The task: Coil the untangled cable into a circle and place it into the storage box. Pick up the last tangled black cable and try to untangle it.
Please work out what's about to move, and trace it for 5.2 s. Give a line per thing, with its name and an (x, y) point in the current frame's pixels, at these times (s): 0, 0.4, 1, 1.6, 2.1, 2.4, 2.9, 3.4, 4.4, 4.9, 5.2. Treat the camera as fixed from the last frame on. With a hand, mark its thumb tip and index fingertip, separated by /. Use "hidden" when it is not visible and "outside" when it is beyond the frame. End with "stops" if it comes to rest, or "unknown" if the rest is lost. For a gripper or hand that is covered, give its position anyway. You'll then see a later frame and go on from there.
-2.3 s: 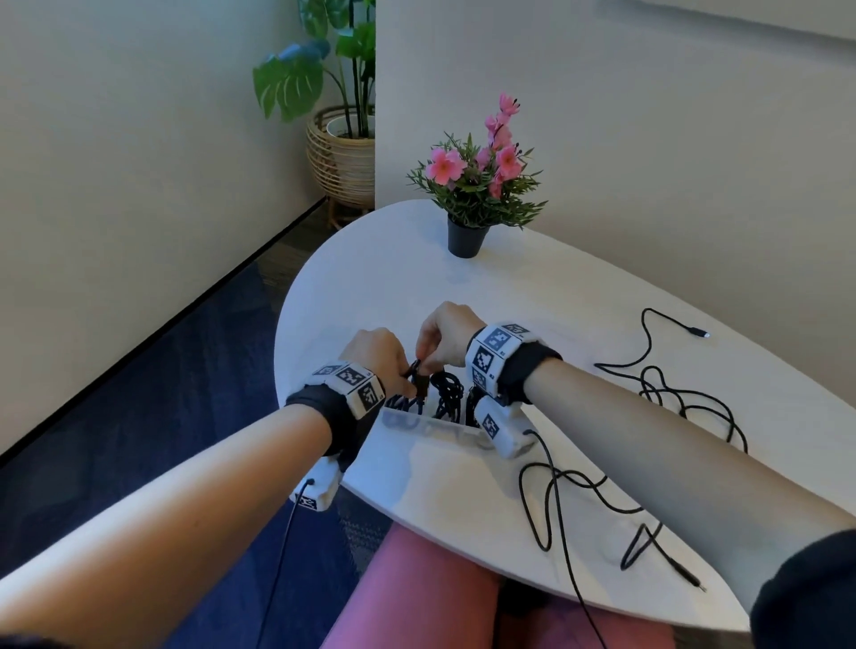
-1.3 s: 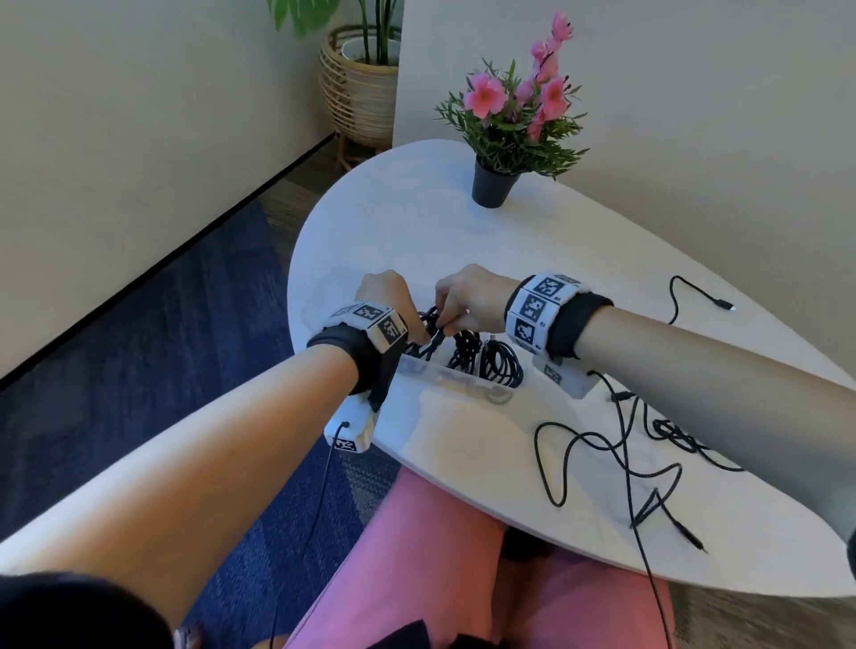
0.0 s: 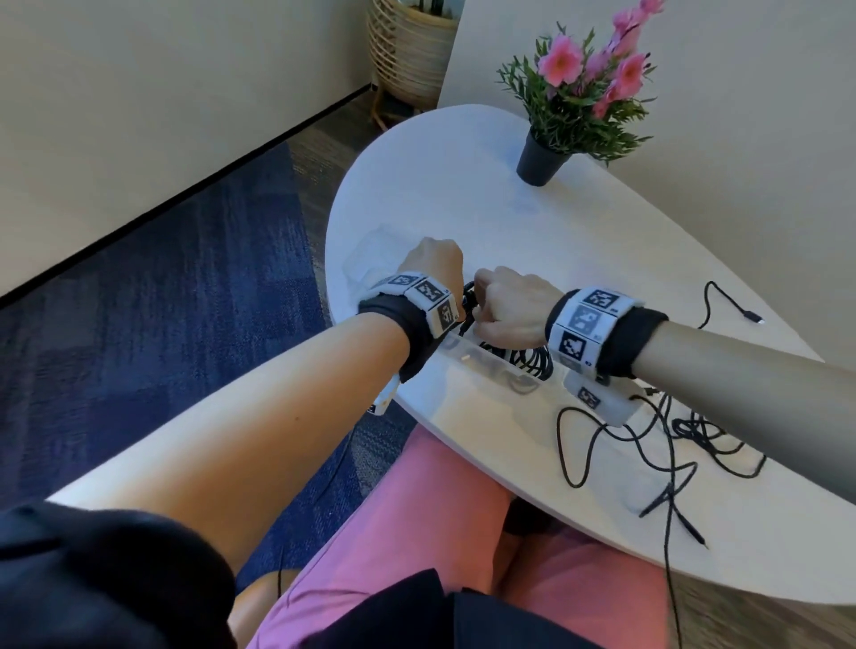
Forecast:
coiled black cable bundle: (468, 305) (471, 309) (476, 309) (482, 314) (494, 323) (503, 329) stops
long thick black cable: (706, 435) (706, 435) (706, 435) (783, 431) (823, 429) outside outside hidden hidden hidden outside
thin black cable: (622, 439) (622, 439) (622, 439) (622, 439) (622, 439) (622, 439) (622, 439) (647, 438) (825, 476) outside outside
left hand: (458, 310)/(449, 297) (455, 295)/(447, 288) (447, 286)/(446, 288) (478, 282)/(484, 274) (564, 315)/(573, 318) (677, 342)/(687, 286) (731, 307)/(739, 337) (704, 192)/(728, 204) (638, 119)/(658, 121) (533, 112)/(553, 122) (649, 262)/(609, 278)
right hand: (477, 322)/(489, 313) (482, 312)/(488, 314) (496, 296)/(494, 294) (622, 318)/(617, 310) (688, 413)/(692, 403) (829, 336)/(797, 328) outside (651, 440)/(684, 473) (714, 387)/(710, 401) (798, 362)/(842, 322) (826, 245)/(775, 163)

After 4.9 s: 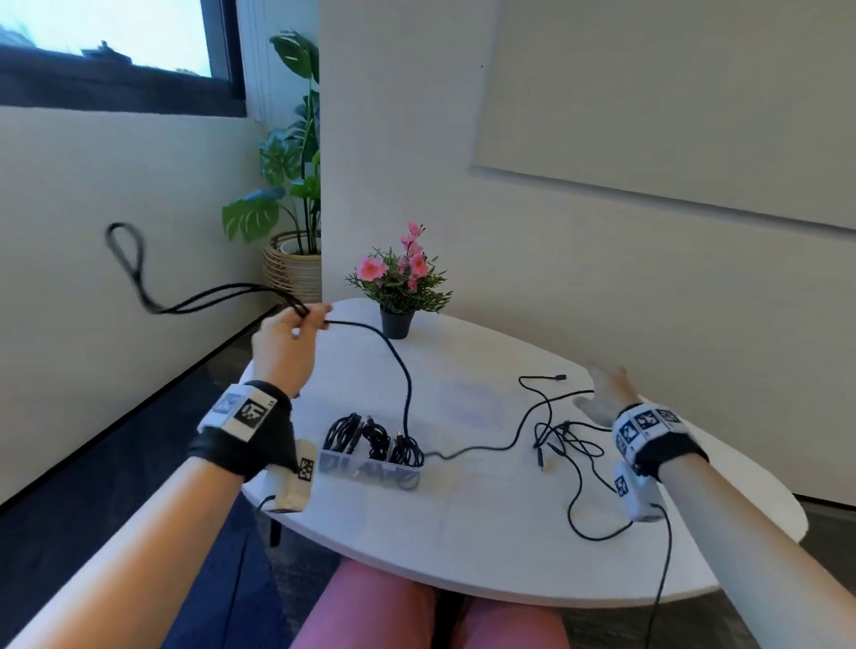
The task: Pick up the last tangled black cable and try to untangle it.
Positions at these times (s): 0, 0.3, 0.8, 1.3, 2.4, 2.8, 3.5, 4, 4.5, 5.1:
long thick black cable: (297, 308) (407, 360) (459, 345) (429, 380) (410, 401) (406, 392) (343, 390) (385, 411) (478, 355) (484, 323)
left hand: (316, 303)/(331, 305) (414, 358)/(401, 375) (356, 318)/(348, 349) (392, 289)/(426, 298) (333, 276)/(369, 279) (350, 271)/(382, 285) (282, 266)/(319, 286) (308, 265)/(345, 286) (262, 248)/(296, 276) (346, 273)/(376, 292)
right hand: (571, 396)/(585, 363) (418, 324)/(420, 297) (537, 297)/(515, 306) (404, 357)/(407, 335) (382, 424)/(371, 430) (391, 369)/(374, 364) (416, 408)/(428, 413) (408, 429)/(416, 427) (561, 363)/(545, 352) (592, 326)/(487, 322)

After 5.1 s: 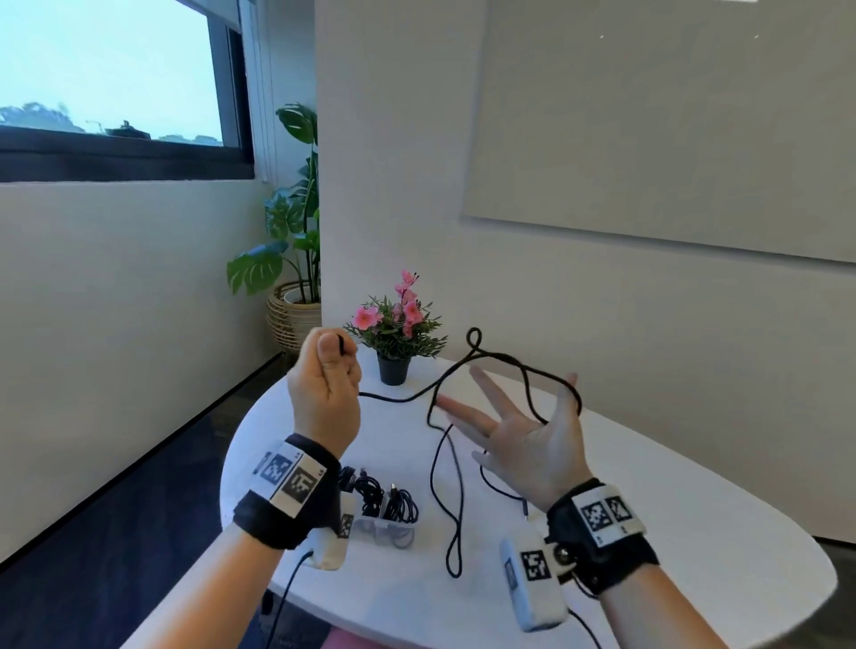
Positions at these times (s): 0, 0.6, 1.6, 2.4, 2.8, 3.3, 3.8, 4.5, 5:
long thick black cable: (461, 375) (442, 414) (414, 442) (425, 450) (451, 437) (417, 418) (365, 425) (422, 436) (381, 406)
left hand: (325, 331)/(354, 348) (205, 309)/(243, 325) (334, 342)/(361, 352) (292, 351)/(302, 355) (452, 415)/(451, 481) (405, 379)/(413, 398) (315, 359)/(329, 377) (445, 432)/(421, 467) (358, 350)/(409, 373)
right hand: (573, 373)/(471, 371) (521, 377)/(482, 430) (405, 426)/(393, 445) (456, 459)/(458, 477) (471, 398)/(468, 397) (459, 419)/(442, 431) (403, 477)/(400, 478) (449, 439)/(455, 416) (417, 434)/(402, 456)

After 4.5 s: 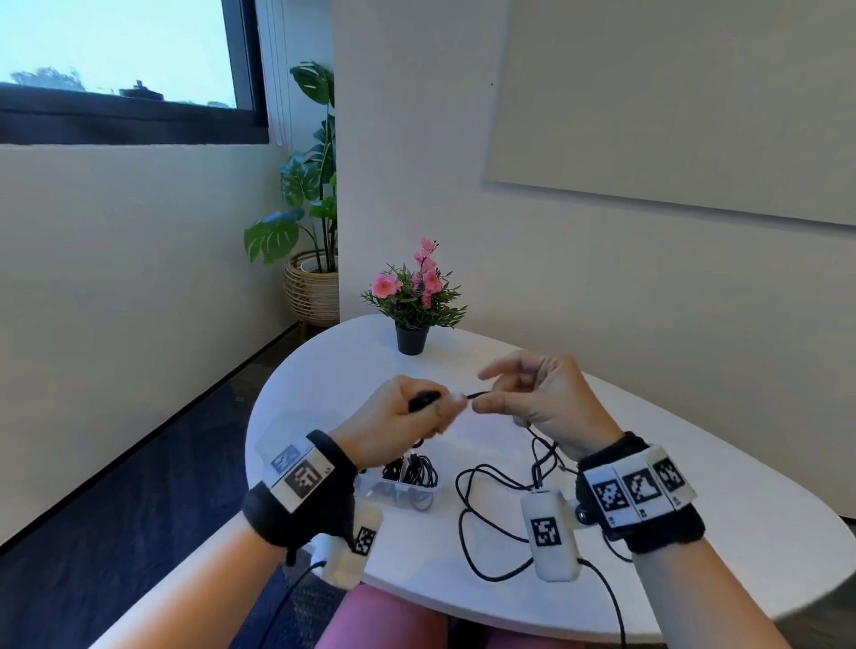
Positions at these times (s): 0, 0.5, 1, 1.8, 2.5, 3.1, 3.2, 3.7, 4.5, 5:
long thick black cable: (448, 401) (405, 372) (435, 430) (400, 392) (448, 420) (387, 378) (377, 382) (440, 423) (399, 346) (426, 371)
left hand: (473, 398)/(448, 432) (384, 314)/(435, 339) (439, 368)/(429, 391) (377, 340)/(403, 358) (479, 437)/(466, 447) (365, 326)/(378, 346) (378, 331)/(384, 350) (458, 432)/(441, 439) (375, 335)/(376, 356) (445, 362)/(441, 383)
right hand: (476, 405)/(482, 383) (442, 401)/(426, 421) (439, 429)/(433, 437) (423, 470)/(400, 477) (486, 394)/(504, 394) (427, 478)/(429, 503) (421, 484)/(425, 501) (499, 395)/(462, 426) (534, 352)/(522, 383) (509, 352)/(500, 376)

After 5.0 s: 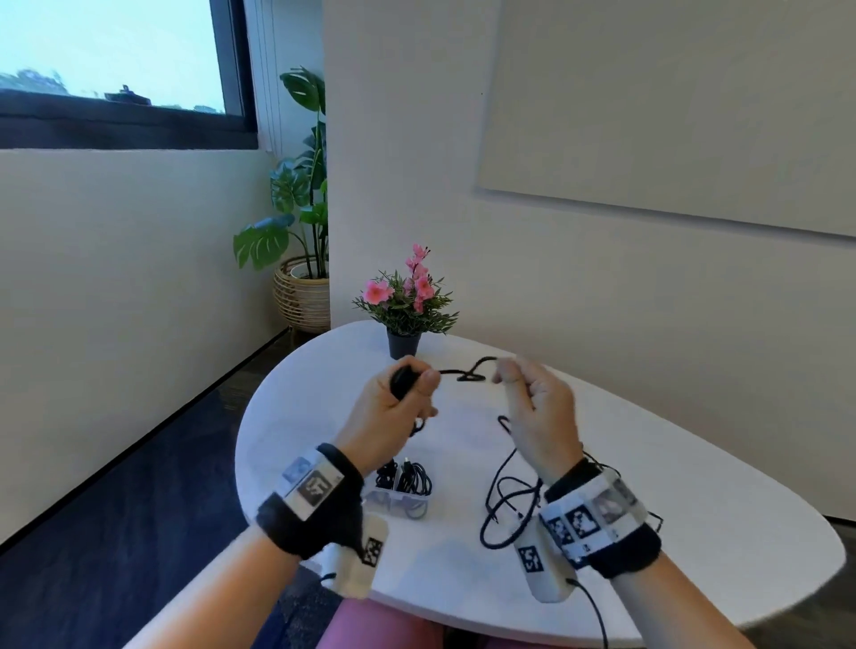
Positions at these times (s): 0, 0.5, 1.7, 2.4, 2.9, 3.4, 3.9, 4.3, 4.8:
long thick black cable: (421, 379) (381, 367) (397, 386) (344, 378) (439, 417) (421, 408) (353, 374) (421, 402) (419, 394)
left hand: (440, 370)/(437, 391) (368, 320)/(394, 336) (428, 373)/(425, 381) (347, 329)/(341, 340) (451, 428)/(429, 421) (442, 415)/(432, 415) (365, 347)/(347, 375) (441, 387)/(432, 411) (445, 373)/(438, 395)
right hand: (503, 360)/(495, 384) (482, 383)/(482, 419) (504, 429)/(488, 429) (470, 479)/(453, 455) (498, 385)/(480, 396) (499, 388)/(490, 392) (503, 385)/(520, 424) (466, 397)/(451, 387) (449, 396)/(439, 400)

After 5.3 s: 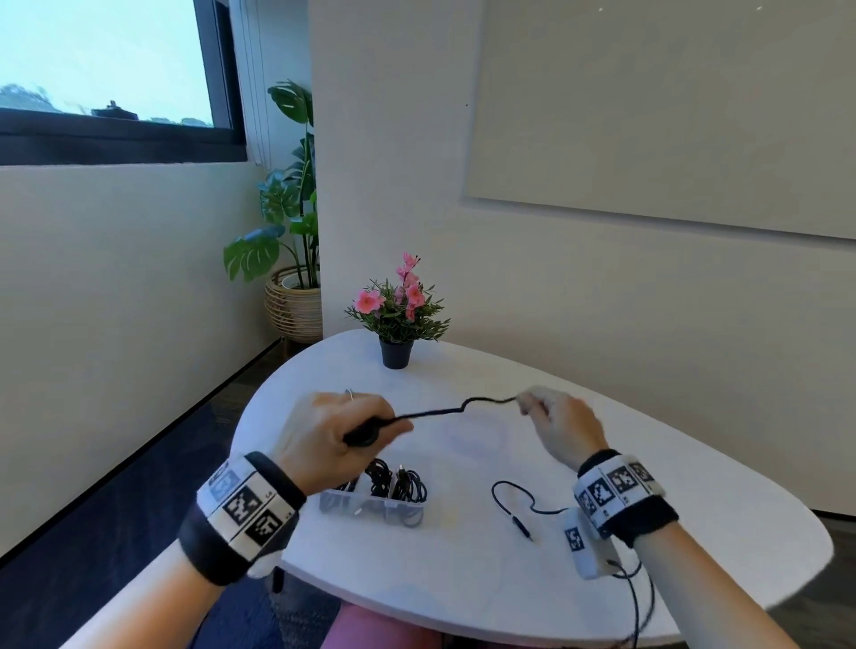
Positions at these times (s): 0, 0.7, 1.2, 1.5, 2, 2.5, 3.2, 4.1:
long thick black cable: (377, 427) (344, 379) (410, 437) (443, 444) (388, 390) (430, 436) (436, 456) (420, 379)
left hand: (409, 425)/(392, 425) (314, 321)/(336, 346) (414, 374)/(406, 412) (476, 474)/(466, 458) (394, 349)/(398, 355) (437, 399)/(430, 420) (447, 479)/(436, 413) (413, 387)/(407, 381)
right hand: (523, 392)/(527, 417) (428, 464)/(433, 490) (441, 418)/(438, 426) (464, 389)/(471, 386) (436, 448)/(416, 452) (432, 443)/(433, 438) (442, 438)/(445, 446) (455, 453)/(439, 449)

